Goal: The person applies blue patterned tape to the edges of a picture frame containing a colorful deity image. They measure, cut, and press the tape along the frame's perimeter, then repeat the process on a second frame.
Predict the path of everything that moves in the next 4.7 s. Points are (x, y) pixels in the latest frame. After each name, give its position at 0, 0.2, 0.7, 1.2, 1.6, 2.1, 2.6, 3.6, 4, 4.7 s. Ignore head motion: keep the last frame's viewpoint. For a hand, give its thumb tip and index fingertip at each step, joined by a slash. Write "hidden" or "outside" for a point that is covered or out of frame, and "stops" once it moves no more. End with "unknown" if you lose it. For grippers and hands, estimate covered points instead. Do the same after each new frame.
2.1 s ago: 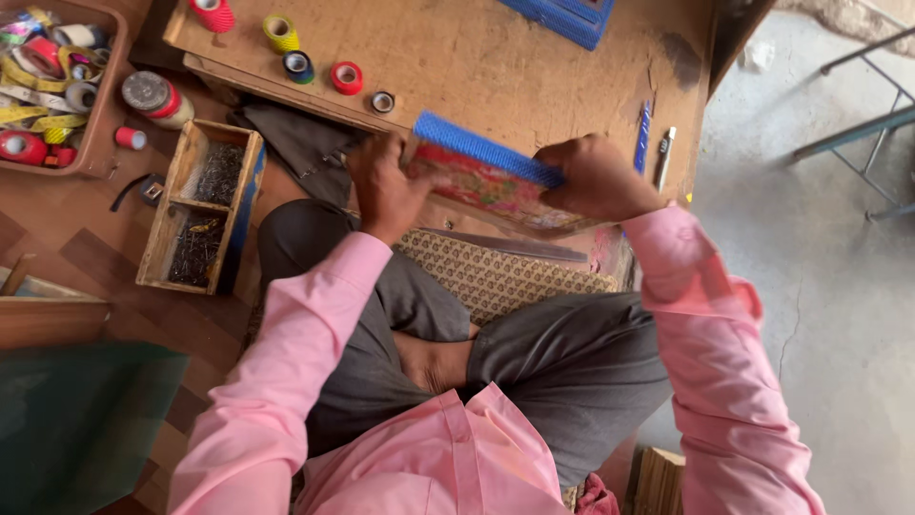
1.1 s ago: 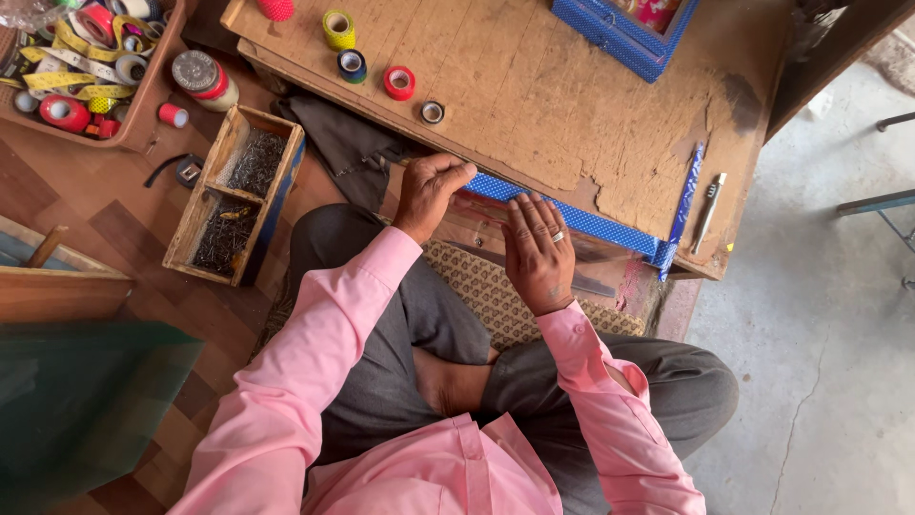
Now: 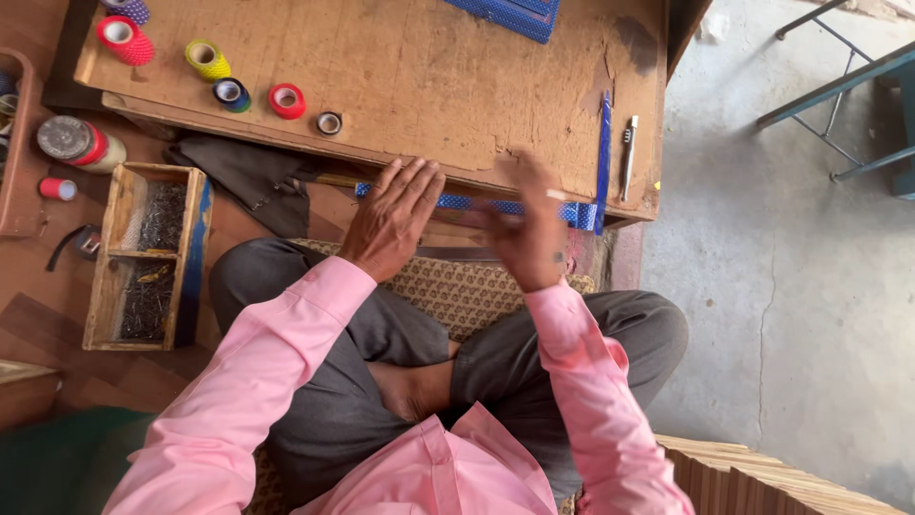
wooden picture frame with colorful deity image: (469, 212) (466, 209) (475, 212) (468, 209) (471, 209) (437, 216) (464, 137) (452, 128) stops
blue polka-dot tape roll: (585, 216) (586, 219) (593, 224) (589, 221) (593, 222) (573, 231) (537, 267) (504, 236) (503, 236) (365, 218)
left hand: (414, 209)/(436, 175) (504, 218)/(524, 199) (570, 229)/(570, 211) (562, 215)/(554, 220) (427, 210)/(420, 196) (375, 208)/(369, 188) (404, 197)/(400, 209) (409, 183)/(384, 171) (487, 268)/(495, 257) (385, 217)/(362, 219)
right hand: (481, 211)/(505, 170) (612, 209)/(600, 205) (595, 208)/(586, 214) (585, 209)/(588, 207) (583, 209)/(600, 210) (480, 226)/(485, 196) (529, 159)/(526, 158) (519, 184)/(499, 188) (511, 189)/(498, 196) (506, 186)/(498, 193)

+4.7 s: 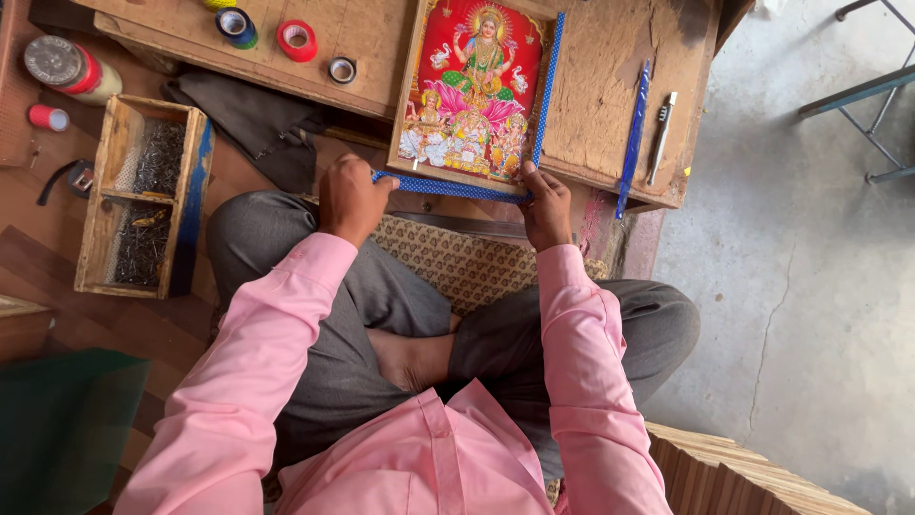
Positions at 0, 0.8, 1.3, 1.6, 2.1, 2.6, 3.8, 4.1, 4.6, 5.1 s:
wooden picture frame with colorful deity image: (478, 89) (474, 96) (474, 96) (474, 94) (474, 93) (474, 87) (539, 149) (515, 170) (482, 176) (502, 181)
blue polka-dot tape roll: (375, 179) (372, 165) (370, 162) (371, 159) (372, 160) (377, 172) (533, 328) (645, 246) (627, 225) (610, 207)
left hand: (396, 180)/(372, 179) (392, 169)/(381, 159) (392, 162)/(381, 159) (392, 161)/(380, 159) (394, 162)/(383, 160) (398, 167)/(390, 168) (429, 110)/(384, 45) (450, 161)/(428, 143) (460, 197)/(445, 193) (538, 163)/(532, 162)
right hand: (529, 158)/(518, 165) (527, 199)/(533, 191) (526, 194)/(531, 191) (526, 193)/(531, 190) (531, 189)/(537, 184) (485, 165)/(510, 165) (534, 306)/(537, 262) (610, 259)/(611, 242) (575, 193)/(561, 183) (573, 205)/(568, 179)

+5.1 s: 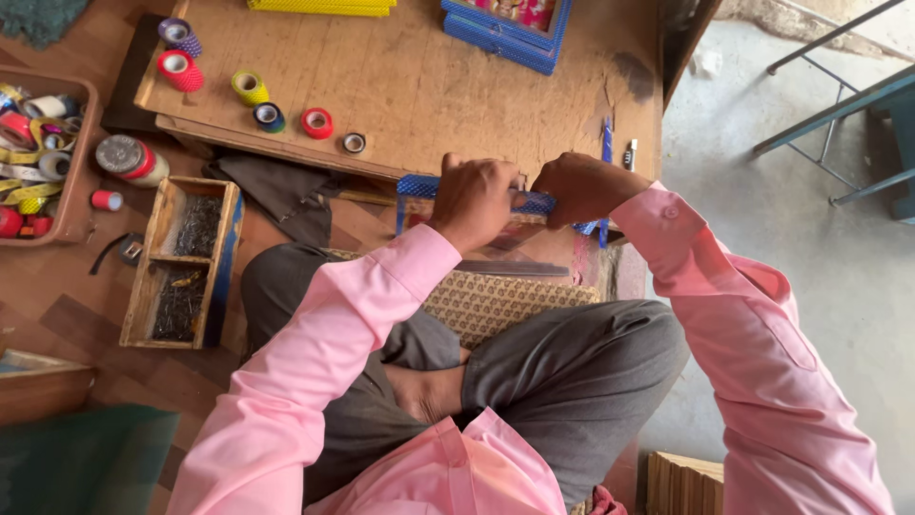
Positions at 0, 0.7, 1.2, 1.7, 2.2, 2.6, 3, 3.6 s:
wooden picture frame with colorful deity image: (493, 212) (495, 216) (494, 215) (482, 209) (472, 211) (472, 217) (465, 220) (475, 213)
blue polka-dot tape roll: (586, 226) (580, 229) (585, 213) (580, 207) (575, 213) (570, 224) (565, 220) (577, 218)
left hand: (521, 192)/(515, 192) (524, 189)/(510, 199) (525, 185)/(508, 192) (451, 152)/(433, 158) (415, 175)/(416, 185) (414, 179)/(417, 190) (412, 189)/(408, 194) (449, 217)/(457, 186)
right hand: (555, 227)/(549, 208) (558, 195)/(563, 204) (536, 221)/(540, 199) (511, 218)/(516, 193) (507, 223)/(511, 199) (439, 233)/(433, 205) (442, 218)/(443, 196) (481, 223)/(489, 176)

